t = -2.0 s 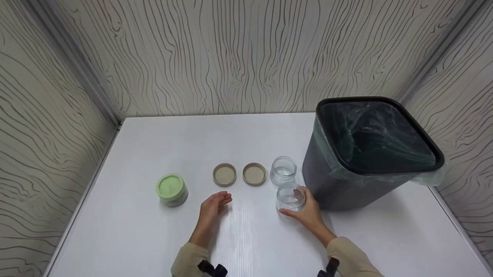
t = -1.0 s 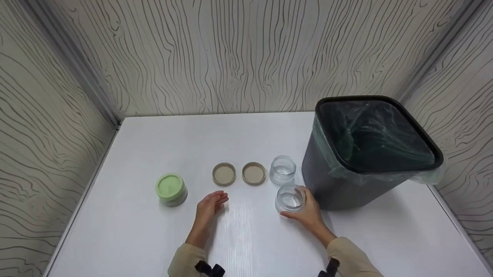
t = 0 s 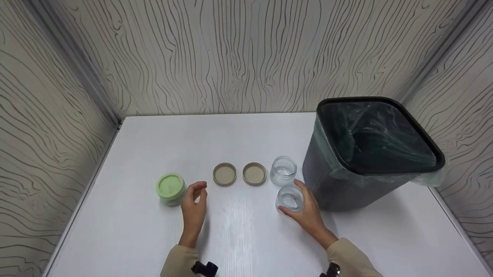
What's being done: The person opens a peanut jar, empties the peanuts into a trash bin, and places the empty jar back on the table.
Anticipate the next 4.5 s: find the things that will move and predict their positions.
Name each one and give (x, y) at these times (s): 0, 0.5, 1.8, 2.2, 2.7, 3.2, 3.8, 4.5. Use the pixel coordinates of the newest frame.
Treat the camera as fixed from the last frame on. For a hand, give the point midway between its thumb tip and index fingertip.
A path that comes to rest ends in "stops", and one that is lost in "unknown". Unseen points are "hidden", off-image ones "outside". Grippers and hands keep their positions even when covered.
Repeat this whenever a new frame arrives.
green jar lid: (170, 185) (170, 185) (171, 185) (171, 185) (170, 186) (170, 186) (171, 185) (182, 184)
clear peanut jar: (173, 196) hidden (175, 196) (175, 196) (174, 196) (174, 196) (175, 195) (185, 194)
left hand: (211, 193) (197, 190) (179, 192) (177, 194) (176, 194) (176, 194) (177, 193) (188, 192)
right hand: (293, 200) (290, 202) (274, 209) (267, 214) (263, 222) (265, 219) (265, 213) (265, 213)

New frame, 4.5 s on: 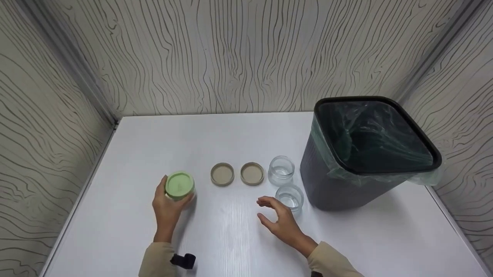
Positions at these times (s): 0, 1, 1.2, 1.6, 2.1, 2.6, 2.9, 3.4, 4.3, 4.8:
green jar lid: (180, 185) (202, 188) (207, 188) (213, 189) (222, 190) (233, 194) (236, 195) (243, 198) (254, 202) (256, 203)
clear peanut jar: (183, 195) (204, 198) (208, 198) (215, 199) (223, 200) (233, 203) (236, 205) (243, 206) (253, 210) (256, 211)
left hand: (185, 192) (208, 195) (212, 196) (220, 197) (228, 197) (238, 201) (242, 202) (249, 204) (260, 208) (263, 208)

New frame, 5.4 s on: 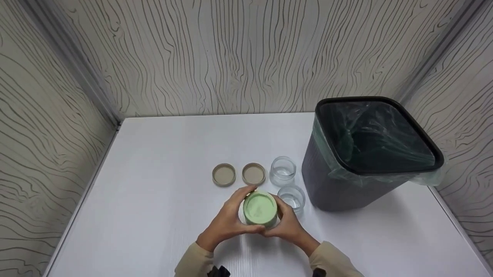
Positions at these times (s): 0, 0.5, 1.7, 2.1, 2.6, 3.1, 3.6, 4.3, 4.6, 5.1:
green jar lid: (260, 209) (260, 208) (259, 190) (261, 195) (261, 197) stops
clear peanut jar: (260, 215) (260, 215) (260, 199) (262, 203) stops
left hand: (267, 212) (273, 213) (272, 196) (274, 202) (270, 203) stops
right hand: (266, 218) (266, 217) (265, 200) (268, 203) (268, 205) stops

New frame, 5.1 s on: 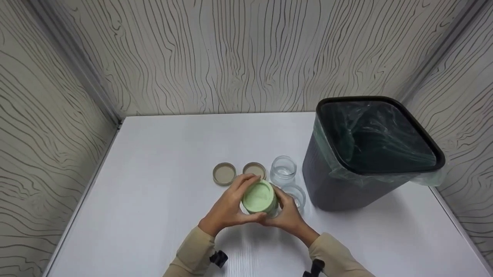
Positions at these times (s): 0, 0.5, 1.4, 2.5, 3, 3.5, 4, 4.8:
green jar lid: (258, 196) (253, 194) (240, 196) (224, 200) stops
clear peanut jar: (264, 205) (266, 204) (267, 200) (270, 199) (270, 199) (272, 198) (272, 199) (275, 197)
left hand: (269, 202) (265, 200) (250, 200) (235, 204) (232, 205) (231, 206) (230, 209) (229, 210)
right hand: (267, 207) (267, 207) (273, 207) (275, 206) (275, 206) (276, 205) (276, 206) (280, 205)

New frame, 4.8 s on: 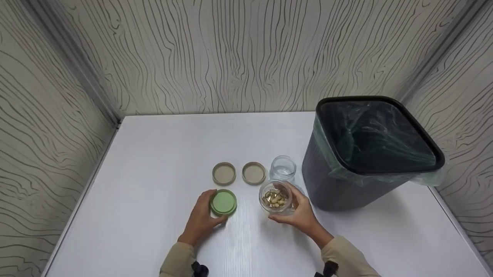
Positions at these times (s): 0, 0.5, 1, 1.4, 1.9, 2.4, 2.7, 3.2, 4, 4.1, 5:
clear peanut jar: (275, 197) (276, 197) (284, 193) (287, 193) (298, 188) (304, 184) (306, 181) (314, 178) (329, 164) (333, 161) (364, 144)
bunch of peanuts: (274, 199) (275, 199) (283, 195) (287, 195) (298, 190) (303, 186) (306, 183) (313, 181) (328, 166) (332, 164) (362, 147)
left hand: (228, 210) (228, 211) (229, 206) (238, 203) (255, 203) (263, 199) (271, 194) (282, 186) (307, 184) (311, 183) (337, 162)
right hand: (280, 205) (282, 204) (289, 201) (292, 200) (302, 195) (308, 191) (310, 189) (318, 186) (332, 173) (336, 171) (366, 154)

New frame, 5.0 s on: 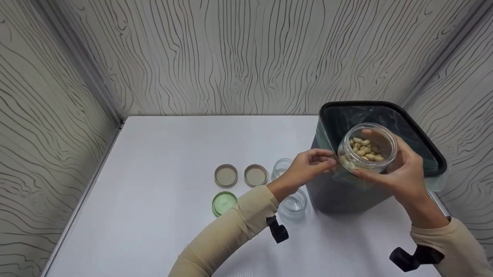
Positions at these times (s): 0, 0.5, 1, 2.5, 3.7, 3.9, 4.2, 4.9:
clear peanut jar: (367, 148) (375, 147) (385, 140) (388, 140) (384, 141) (385, 139) (386, 137) (381, 139)
bunch of peanuts: (365, 151) (372, 148) (382, 144) (384, 145) (377, 147) (378, 143) stops
right hand: (369, 159) (377, 155) (386, 150) (394, 148) stops

